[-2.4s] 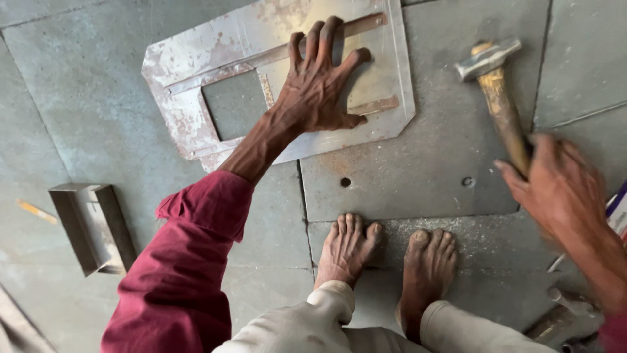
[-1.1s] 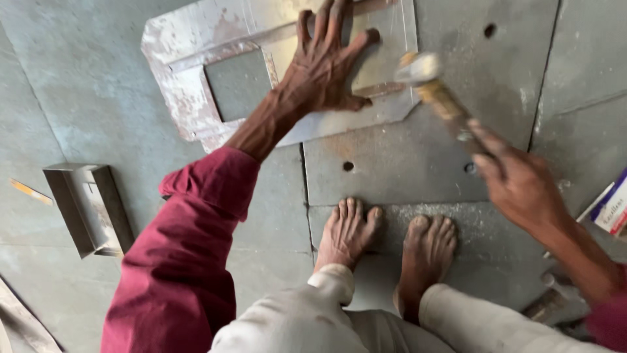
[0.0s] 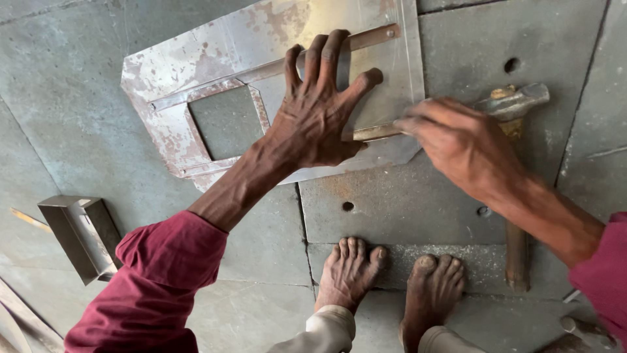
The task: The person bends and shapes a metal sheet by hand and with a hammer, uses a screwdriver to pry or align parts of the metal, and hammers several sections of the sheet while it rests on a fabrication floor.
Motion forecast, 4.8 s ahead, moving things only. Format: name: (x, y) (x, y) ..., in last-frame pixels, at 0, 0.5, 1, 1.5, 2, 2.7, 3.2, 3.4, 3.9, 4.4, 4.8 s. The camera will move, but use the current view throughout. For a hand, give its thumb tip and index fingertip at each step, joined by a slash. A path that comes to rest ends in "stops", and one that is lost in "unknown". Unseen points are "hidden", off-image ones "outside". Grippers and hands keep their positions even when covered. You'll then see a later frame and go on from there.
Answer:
left hand: (360, 147)/(378, 76) (362, 146)/(381, 77) (362, 147)/(383, 76) (365, 142)/(388, 70) (371, 146)/(390, 65) (378, 188)/(400, 117) (359, 183)/(373, 110) (356, 170)/(369, 93) (351, 173)/(364, 92) (350, 145)/(370, 65) (328, 127)/(347, 60)
right hand: (417, 125)/(411, 121) (427, 119)/(413, 114) (426, 130)/(409, 121) (499, 195)/(557, 156) (503, 212)/(523, 192) (551, 184)/(539, 182) (508, 145)/(518, 134) (474, 129)/(490, 114) (463, 147)/(484, 127) (488, 270)/(494, 264) outside/(485, 348)

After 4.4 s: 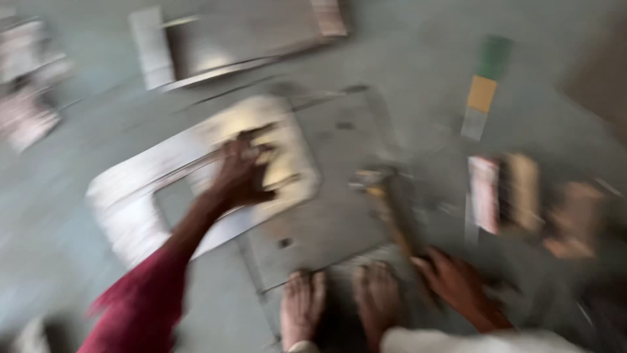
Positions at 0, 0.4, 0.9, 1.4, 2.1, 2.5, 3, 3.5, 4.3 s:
wooden-handled hammer with yellow neck: (394, 221) (394, 221) (394, 221) (394, 221) (394, 221) (394, 221) (394, 188) (366, 186) (413, 227)
small metal nut: (316, 175) (316, 175) (316, 175) (316, 175) (316, 159) stops
left hand: (282, 193)/(278, 142) (266, 188)/(263, 143) (258, 204)/(254, 153) (294, 193)/(291, 142) (291, 181)/(288, 131) (293, 183)/(287, 130) (297, 190)/(287, 129) (295, 194)/(286, 131) (265, 152)/(265, 147)
right hand: (422, 263)/(430, 260) (456, 340)/(453, 335) (536, 244)/(539, 233) (488, 197)/(492, 193) (321, 158)/(308, 152) (406, 213)/(431, 196) (429, 236)/(434, 227) (407, 205)/(416, 196) (443, 266)/(443, 275)

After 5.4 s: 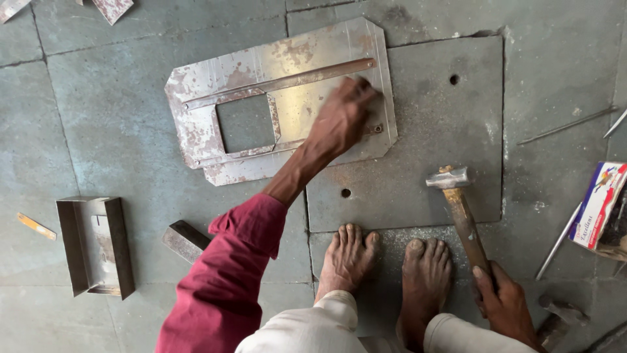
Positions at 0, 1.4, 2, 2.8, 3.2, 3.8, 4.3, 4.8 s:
wooden-handled hammer with yellow neck: (462, 221) (466, 212) (424, 179) (416, 165) (429, 164) (468, 180) (481, 180) (443, 180)
left hand: (375, 116)/(375, 111) (373, 119)/(359, 110) (334, 97)/(321, 76) (331, 99)/(321, 86) (333, 104)/(323, 88) (382, 131)/(375, 127) (384, 128)/(372, 129) (349, 152)/(340, 144)
right hand: (475, 267)/(474, 278) (479, 259)/(465, 272) (454, 210)/(431, 230) (438, 209)/(452, 198) (449, 200)/(464, 193) (477, 228)/(485, 233) (489, 226)/(485, 238) (470, 219)/(446, 233)

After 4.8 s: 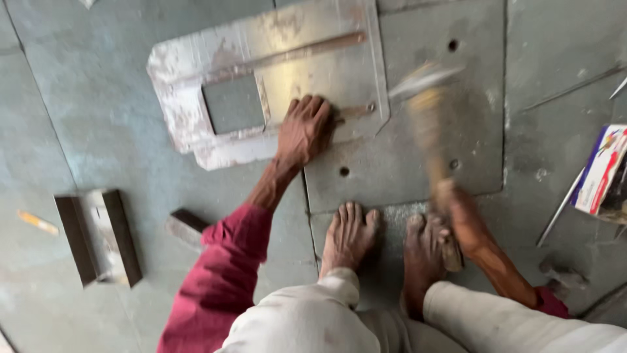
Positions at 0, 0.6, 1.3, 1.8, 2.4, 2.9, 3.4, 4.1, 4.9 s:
wooden-handled hammer with yellow neck: (434, 147) (445, 151) (456, 169) (419, 91) (448, 183) (476, 163) (446, 141) (425, 147) (448, 154)
metal sheet with square cutout and rails: (272, 85) (272, 85) (272, 85) (270, 68) (319, 72) (300, 73) (278, 75) (264, 77) (264, 77)
left hand: (335, 124)/(325, 116) (357, 115)/(347, 105) (361, 106)/(354, 99) (333, 73)/(306, 33) (327, 27)/(329, 18) (355, 109)/(346, 81) (342, 79)/(319, 37) (340, 69)/(322, 31) (343, 72)/(327, 36)
right hand: (460, 184)/(437, 200) (469, 187)/(448, 210) (478, 200)/(461, 218) (453, 135)/(449, 95) (475, 185)/(464, 168) (489, 191)/(477, 196) (466, 185)/(479, 171) (448, 161)/(460, 144) (458, 160)/(467, 136)

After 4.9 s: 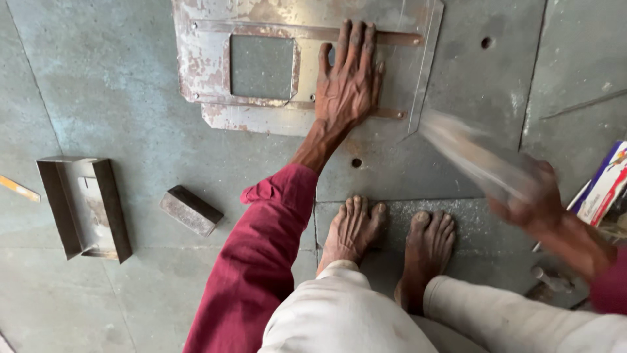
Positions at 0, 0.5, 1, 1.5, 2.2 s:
wooden-handled hammer with yellow neck: (480, 165) (480, 126) (485, 125) (487, 126) (475, 133)
right hand: (490, 172)/(502, 149) (506, 164)/(522, 156) (495, 166)/(513, 158) (499, 179)/(515, 166) (487, 170)/(505, 155)

